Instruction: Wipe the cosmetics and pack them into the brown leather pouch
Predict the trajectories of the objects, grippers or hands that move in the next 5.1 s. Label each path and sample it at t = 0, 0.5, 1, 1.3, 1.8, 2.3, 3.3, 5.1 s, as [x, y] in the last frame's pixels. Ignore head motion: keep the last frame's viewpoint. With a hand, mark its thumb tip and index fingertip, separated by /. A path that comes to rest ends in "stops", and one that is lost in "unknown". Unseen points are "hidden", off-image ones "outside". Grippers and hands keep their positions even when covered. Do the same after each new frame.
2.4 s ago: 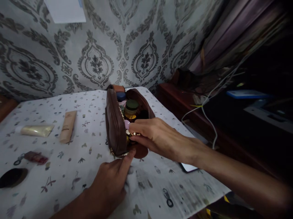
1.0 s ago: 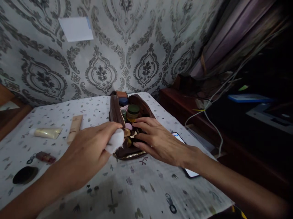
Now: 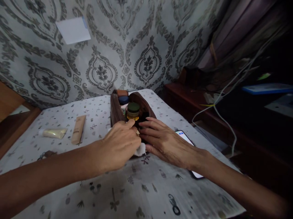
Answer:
white wipe: [140, 149] [110, 153] [128, 165] [132, 164] [113, 180] [52, 156] [72, 149] [88, 196]
small dark pink cosmetic bottle: [47, 156] [47, 156] [47, 156] [47, 156] [47, 156] hidden hidden [101, 173]
left hand: [127, 142]/[128, 149] [111, 146]/[127, 141] [115, 168]/[133, 142] [118, 167]/[134, 143] [108, 179]/[121, 155] [46, 162]/[54, 149] [67, 154]/[69, 148] [92, 165]/[98, 163]
right hand: [141, 145]/[138, 139] [149, 149]/[140, 142] [141, 155]/[138, 148] [140, 154]/[139, 151] [139, 153]/[134, 145] [99, 199]/[93, 200] [77, 196]/[80, 182] [84, 198]/[97, 174]

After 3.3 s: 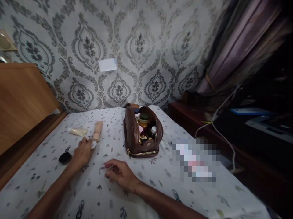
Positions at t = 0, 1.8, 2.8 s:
white wipe: [93, 144] [111, 174] [118, 169]
small dark pink cosmetic bottle: hidden [121, 159] [127, 171]
left hand: [91, 147]/[91, 144] [116, 151]/[117, 154] [126, 154]/[124, 156]
right hand: [103, 172]/[103, 167] [112, 169]/[119, 158] [144, 120]/[143, 115]

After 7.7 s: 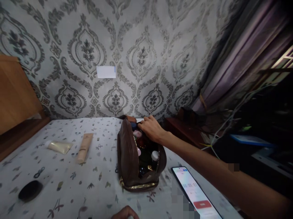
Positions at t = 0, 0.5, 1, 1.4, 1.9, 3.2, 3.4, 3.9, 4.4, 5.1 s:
white wipe: hidden hidden [125, 179] [125, 179] [125, 179] [126, 178] [132, 186] [134, 181] [134, 183] [133, 186]
right hand: [143, 129]/[141, 130] [145, 144]/[147, 148] [145, 162]/[138, 166] [142, 162]/[141, 167] [143, 160]/[140, 167] [143, 151]/[139, 155] [141, 151]/[139, 155] [139, 155]/[138, 156] [147, 155]/[146, 158] [151, 168]/[156, 179]

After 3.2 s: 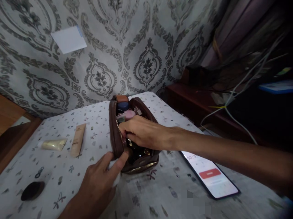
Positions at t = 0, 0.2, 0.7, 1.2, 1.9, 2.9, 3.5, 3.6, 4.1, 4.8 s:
white wipe: [114, 170] [124, 174] [125, 171] [126, 171] [125, 175] [125, 175] [121, 175] [119, 176] [126, 173] [121, 175]
bottle with pink cap: [123, 135] [122, 137] [123, 139] [128, 138] [128, 138] [128, 138] [127, 137] stops
left hand: [103, 180]/[127, 151] [109, 175]/[125, 152] [108, 170]/[123, 157] [108, 175]/[130, 151] [110, 179]/[130, 155] [109, 179]/[131, 151] [107, 182]/[126, 154] [106, 182]/[125, 154] [112, 179]/[122, 155] [109, 179]/[127, 153]
right hand: [131, 136]/[125, 143] [128, 136]/[124, 142] [127, 142]/[126, 143] [136, 139]/[135, 143] [141, 156]/[149, 165] [134, 149]/[137, 154] [127, 143]/[126, 139] [127, 141]/[128, 140] [128, 139]/[128, 138] [128, 139]/[129, 144]

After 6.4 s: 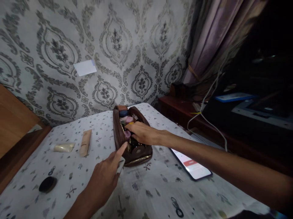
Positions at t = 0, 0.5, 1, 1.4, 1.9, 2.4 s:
white wipe: [120, 165] [81, 181] [37, 180] [58, 180] [89, 177] [88, 170]
round black compact: [48, 184] [48, 184] [45, 188] [60, 186] [79, 183] [99, 180]
left hand: [112, 171]/[125, 143] [81, 179]/[87, 161] [39, 178]/[42, 171] [65, 176]/[67, 177] [95, 173]/[97, 173] [95, 162]/[101, 160]
right hand: [134, 135]/[128, 135] [122, 154]/[113, 151] [81, 206]/[83, 204] [84, 201]/[85, 190] [92, 194]/[90, 186] [94, 203]/[100, 175]

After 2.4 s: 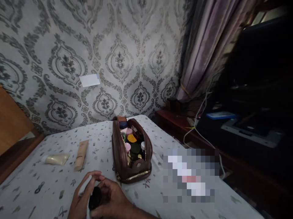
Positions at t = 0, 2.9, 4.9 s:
white wipe: [85, 186] [88, 189] [73, 195]
pale yellow tube with white cap: [56, 159] [87, 185] [95, 193]
left hand: [94, 175]/[98, 174] [100, 183]/[82, 165] [81, 164]/[83, 172]
right hand: outside/[97, 192] [113, 177]/[90, 176] [92, 191]/[91, 205]

